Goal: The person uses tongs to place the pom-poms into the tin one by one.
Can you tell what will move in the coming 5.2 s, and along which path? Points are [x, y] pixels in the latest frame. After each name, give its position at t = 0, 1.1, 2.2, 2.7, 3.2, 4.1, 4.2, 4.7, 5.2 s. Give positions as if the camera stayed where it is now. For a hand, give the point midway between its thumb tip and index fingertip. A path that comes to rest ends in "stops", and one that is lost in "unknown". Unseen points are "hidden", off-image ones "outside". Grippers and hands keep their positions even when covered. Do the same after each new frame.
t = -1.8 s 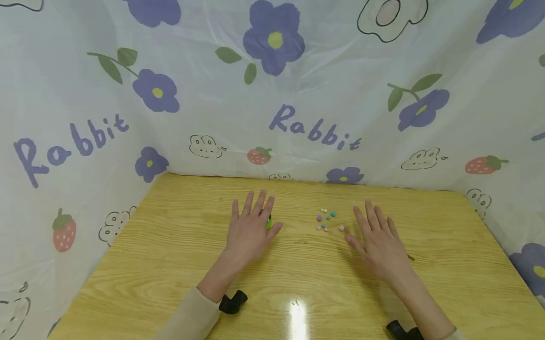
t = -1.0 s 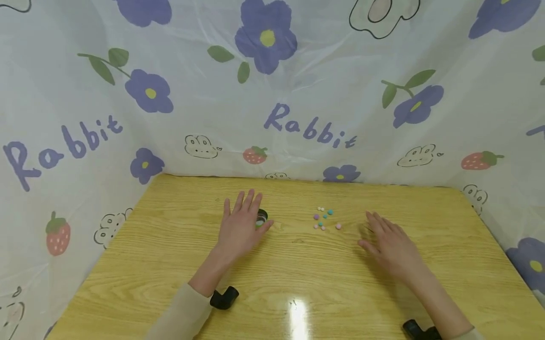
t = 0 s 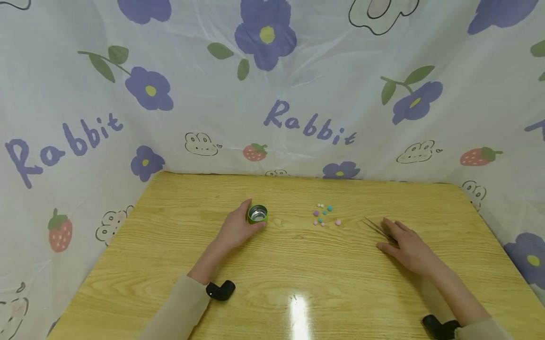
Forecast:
metal tweezers: [382, 231] [383, 231] [387, 229] [375, 221] [372, 219] [362, 227] stops
right hand: [370, 230] [374, 231] [376, 227] [365, 221] [363, 220] [356, 229] stops

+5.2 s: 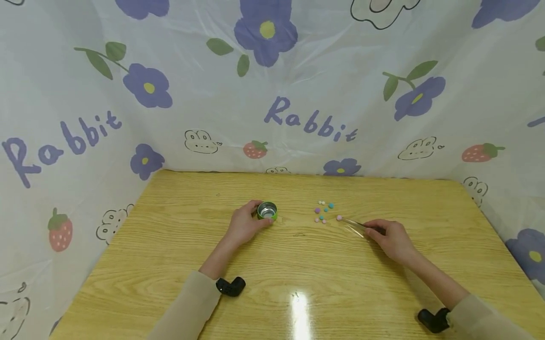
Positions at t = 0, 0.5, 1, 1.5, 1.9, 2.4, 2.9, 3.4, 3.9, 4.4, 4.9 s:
metal tweezers: [363, 225] [362, 221] [349, 216] [326, 206] [307, 205] [294, 211] [292, 213] [310, 213] [338, 211] [350, 210] [353, 209]
pink pom-pom: [339, 218] [338, 212] [325, 207] [303, 197] [284, 197] [271, 206] [268, 215] hidden hidden hidden hidden
right hand: [355, 227] [354, 222] [341, 218] [321, 209] [303, 208] [289, 213] [287, 215] [302, 216] [330, 212] [341, 211] [346, 211]

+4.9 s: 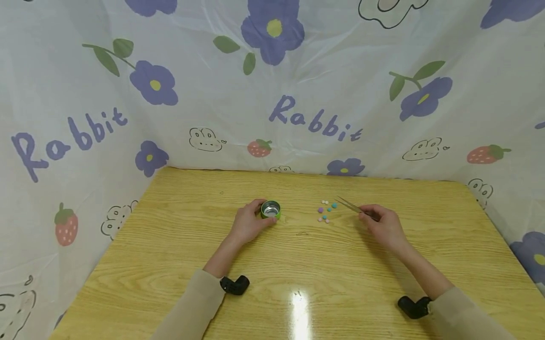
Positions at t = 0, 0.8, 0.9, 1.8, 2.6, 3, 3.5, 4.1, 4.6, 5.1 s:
metal tweezers: [357, 209] [355, 211] [355, 211] [354, 213] [351, 209] [343, 208] [332, 208] [316, 207] [299, 207] [297, 207]
large turquoise pom-pom: [334, 205] [334, 205] [334, 205] [334, 206] [330, 202] [321, 200] [310, 201] [293, 201] [277, 203] [275, 203]
right hand: [350, 211] [348, 213] [348, 213] [347, 215] [344, 212] [335, 210] [325, 211] [309, 209] [293, 211] [291, 211]

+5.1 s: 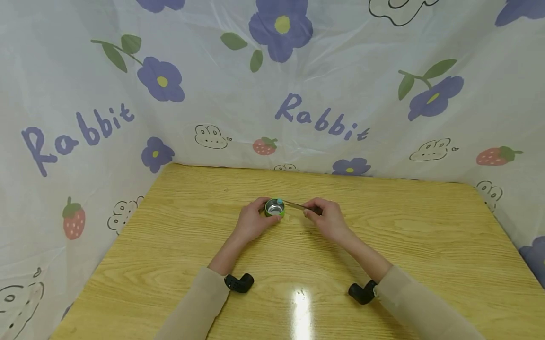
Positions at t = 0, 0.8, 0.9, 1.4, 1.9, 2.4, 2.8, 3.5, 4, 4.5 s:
metal tweezers: [301, 206] [300, 207] [300, 207] [304, 211] [316, 210] [339, 213] [350, 212] [354, 217] stops
large turquoise pom-pom: [280, 202] [275, 211] stops
right hand: [296, 210] [294, 210] [294, 211] [297, 214] [309, 213] [329, 216] [342, 216] [349, 218] stops

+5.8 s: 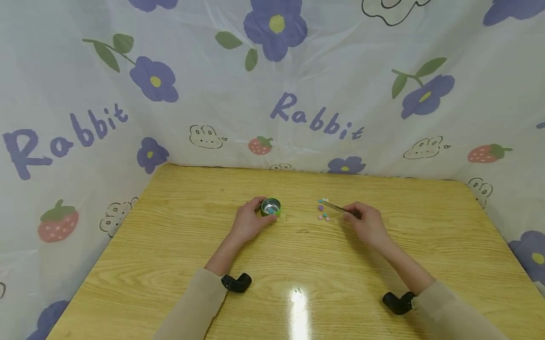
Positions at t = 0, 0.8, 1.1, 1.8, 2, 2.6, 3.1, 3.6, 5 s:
metal tweezers: [341, 209] [325, 212] [319, 212] [298, 211] [297, 212] [298, 210] [317, 210] [330, 212] [345, 209]
small turquoise pom-pom: [320, 201] [304, 205] [297, 206] [277, 205] [275, 205] [273, 210] hidden hidden hidden
right hand: [335, 212] [319, 215] [312, 216] [293, 214] [291, 214] [292, 212] [310, 212] [321, 214] [338, 212]

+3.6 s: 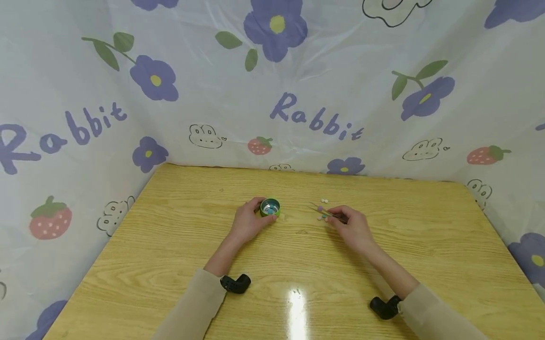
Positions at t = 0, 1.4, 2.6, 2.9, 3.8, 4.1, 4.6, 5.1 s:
metal tweezers: [328, 212] [343, 210] [342, 209] [342, 209] [342, 207] [337, 209] [325, 207] [306, 209]
small pale pom-pom: [323, 200] [323, 200] [323, 200] [323, 200] [324, 199] [318, 198] [305, 198] [285, 200]
right hand: [319, 215] [336, 212] [337, 212] [337, 212] [337, 211] [332, 212] [319, 210] [300, 212]

